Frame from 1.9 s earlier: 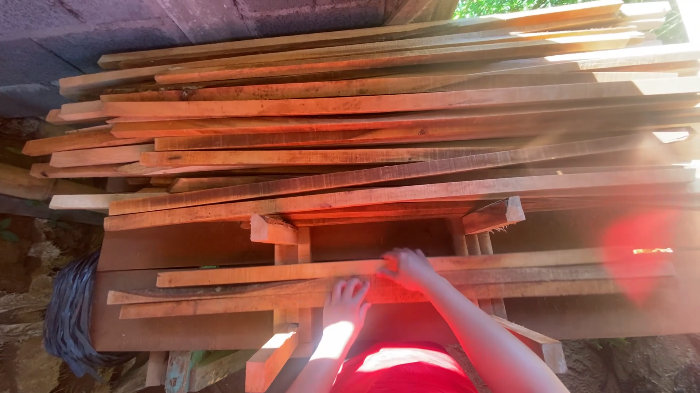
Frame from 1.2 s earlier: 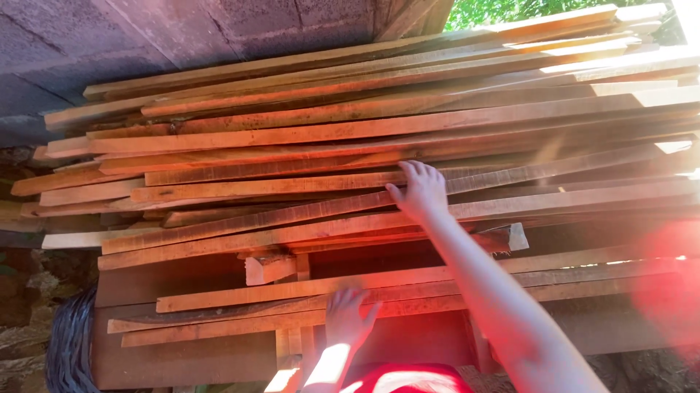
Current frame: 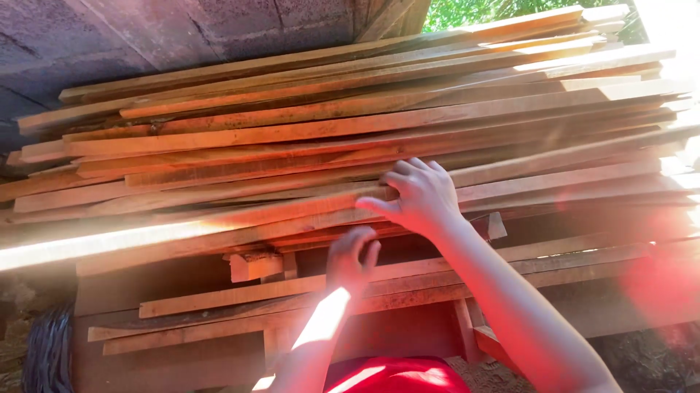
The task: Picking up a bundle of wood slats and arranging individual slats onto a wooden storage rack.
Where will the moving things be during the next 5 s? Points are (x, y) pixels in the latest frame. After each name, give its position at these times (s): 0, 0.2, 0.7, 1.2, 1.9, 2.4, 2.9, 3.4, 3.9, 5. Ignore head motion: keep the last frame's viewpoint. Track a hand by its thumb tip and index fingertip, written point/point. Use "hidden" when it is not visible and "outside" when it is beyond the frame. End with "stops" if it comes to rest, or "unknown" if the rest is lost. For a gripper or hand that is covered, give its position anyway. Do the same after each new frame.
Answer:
saw-marked light orange wood slat: (366, 199) (373, 262) (388, 355) (382, 338) (386, 336) (393, 332) (399, 329) (398, 331) stops
left hand: (377, 245)/(372, 235) (391, 345)/(387, 339) (376, 380)/(368, 356) (361, 352)/(362, 338) (355, 353)/(353, 334) (370, 350)/(367, 331) (369, 348)/(361, 326) (365, 348)/(358, 326) (366, 354)/(358, 335) (364, 347)/(358, 329)
right hand: (360, 202)/(390, 190) (365, 276)/(393, 254) (391, 367)/(410, 350) (388, 356)/(393, 337) (399, 344)/(405, 324) (412, 343)/(420, 318) (415, 341)/(424, 317) (412, 341)/(420, 317) (410, 346)/(418, 329) (398, 347)/(408, 328)

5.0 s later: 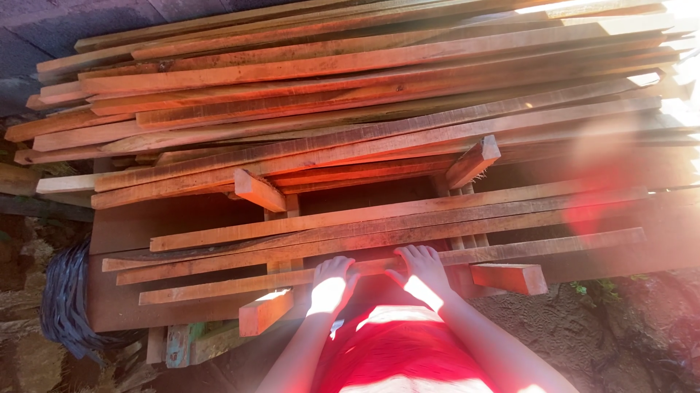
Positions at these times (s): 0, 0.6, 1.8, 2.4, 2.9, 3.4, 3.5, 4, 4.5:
knotty orange wood slat: (378, 239) (378, 239) (378, 250) (389, 252) stops
left hand: (357, 277)/(351, 261) (354, 279)/(349, 262) (347, 255)/(346, 241) (359, 293)/(358, 271) (358, 294)/(358, 272) (357, 294)/(358, 274) (357, 294)/(357, 273) (358, 292)/(358, 272) (359, 253)/(351, 232)
right hand: (389, 273)/(399, 256) (388, 275)/(398, 258) (410, 247)/(407, 236) (387, 260)/(399, 244) (377, 259)/(382, 242) (373, 262)/(382, 245) (374, 261)/(382, 246) (376, 259)/(380, 245) (393, 238)/(397, 225)

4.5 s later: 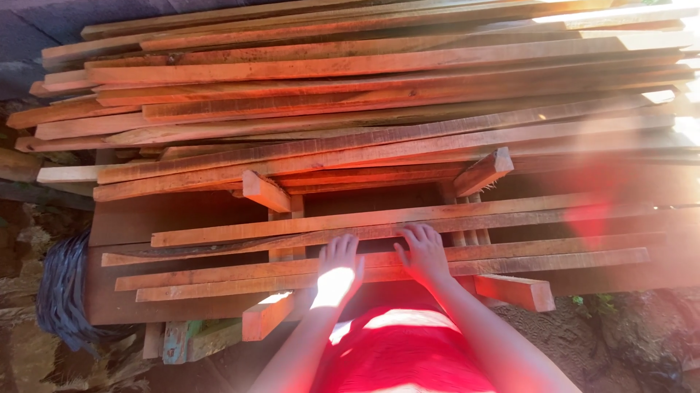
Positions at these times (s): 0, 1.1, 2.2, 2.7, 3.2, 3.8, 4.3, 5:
straight orange wood slat: (374, 218) (374, 218) (374, 218) (374, 218) (374, 218) (374, 218) (374, 218) (386, 231)
wavy bark-edged wood slat: (377, 233) (384, 246) stops
left hand: (361, 260)/(355, 238) (358, 300)/(353, 260) (356, 299)/(352, 266) (355, 297)/(351, 265) (355, 298)/(351, 266) (353, 297)/(350, 266) (371, 284)/(361, 243) (372, 285)/(365, 248)
right hand: (397, 246)/(401, 233) (400, 244)/(408, 235) (387, 250)/(395, 233) (388, 252)/(394, 235) (384, 251)/(397, 236) (384, 247)/(390, 238) (384, 247)/(389, 238) (387, 235)/(388, 224)

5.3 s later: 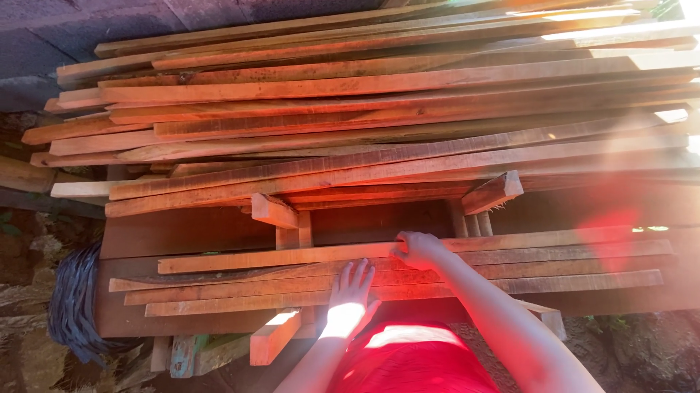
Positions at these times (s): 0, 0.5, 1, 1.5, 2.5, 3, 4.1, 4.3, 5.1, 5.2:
straight orange wood slat: (394, 249) (397, 250) (396, 250) (395, 248) (393, 249) (396, 248) (396, 246) (394, 247) (400, 234) (400, 234)
left hand: (378, 303)/(371, 266) (378, 305)/(371, 268) (378, 304)/(371, 267) (378, 304)/(371, 267) (376, 304)/(368, 266) (374, 303)/(370, 266) (372, 268)/(361, 242) (383, 222)/(375, 214) (350, 179)/(344, 145) (350, 179)/(343, 144)
right hand: (393, 253)/(400, 238) (391, 255)/(401, 245) (390, 254)/(397, 241) (388, 253)/(399, 239) (384, 253)/(392, 239) (383, 252)/(397, 238) (377, 261)/(397, 237) (379, 240)/(391, 231) (395, 169)/(401, 136) (396, 168)/(401, 136)

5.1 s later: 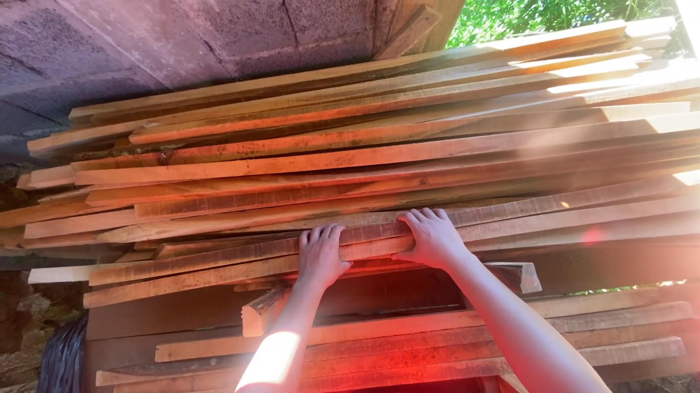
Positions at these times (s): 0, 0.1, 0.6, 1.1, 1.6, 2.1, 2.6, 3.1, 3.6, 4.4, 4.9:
dark saw-marked wood slat: (383, 230) (382, 231) (371, 215) stops
short reddish-brown wood slat: (385, 104) (385, 104) (385, 104) (362, 106) (356, 102) (360, 147) (374, 199) stops
rough-edged orange wood slat: hidden hidden hidden hidden hidden hidden (351, 90) (349, 89) (353, 156) (355, 141) (349, 141)
left hand: (349, 264)/(341, 226) (349, 264)/(340, 226) (365, 167)/(339, 140) (318, 113)/(287, 83) (311, 111)/(294, 79) (311, 160)/(302, 130) (303, 120)/(291, 105) (292, 102)/(286, 96) (288, 166)/(284, 160) (298, 123)/(283, 143) (320, 140)/(298, 116)
right hand: (398, 256)/(402, 218) (399, 255)/(401, 219) (386, 151)/(397, 138) (396, 98)/(407, 63) (397, 93)/(413, 59) (430, 133)/(429, 103) (413, 105)/(422, 93) (416, 80)/(426, 71) (448, 152)/(458, 131) (424, 118)/(437, 123) (409, 119)/(417, 94)

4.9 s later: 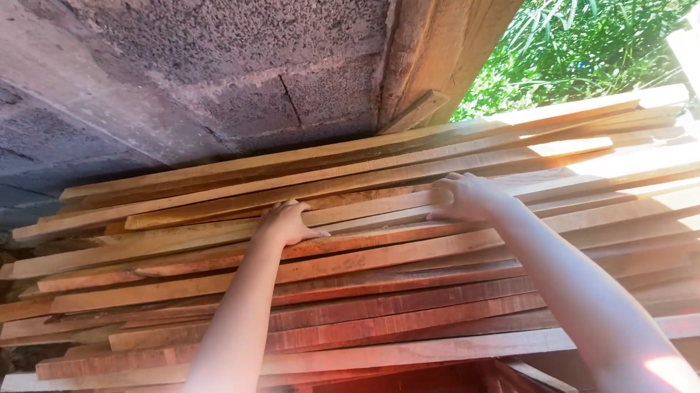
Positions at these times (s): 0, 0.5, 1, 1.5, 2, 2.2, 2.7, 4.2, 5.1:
long pale wood slat: (372, 207) (376, 198) (375, 201) (381, 192) (393, 328) (396, 361) outside outside outside
long pale wood slat: (377, 221) (379, 212) (380, 210) (384, 206) (396, 338) (398, 366) outside (410, 389) (410, 389)
left hand: (331, 237)/(307, 204) (335, 227)/(312, 195) (332, 230)/(315, 200) (330, 226)/(315, 186) (323, 373)/(316, 326) outside/(320, 366) outside outside outside
right hand: (428, 219)/(435, 187) (427, 206)/(435, 178) (424, 212)/(426, 173) (454, 201)/(447, 168) (479, 342)/(470, 295) (473, 379)/(468, 337) outside outside outside

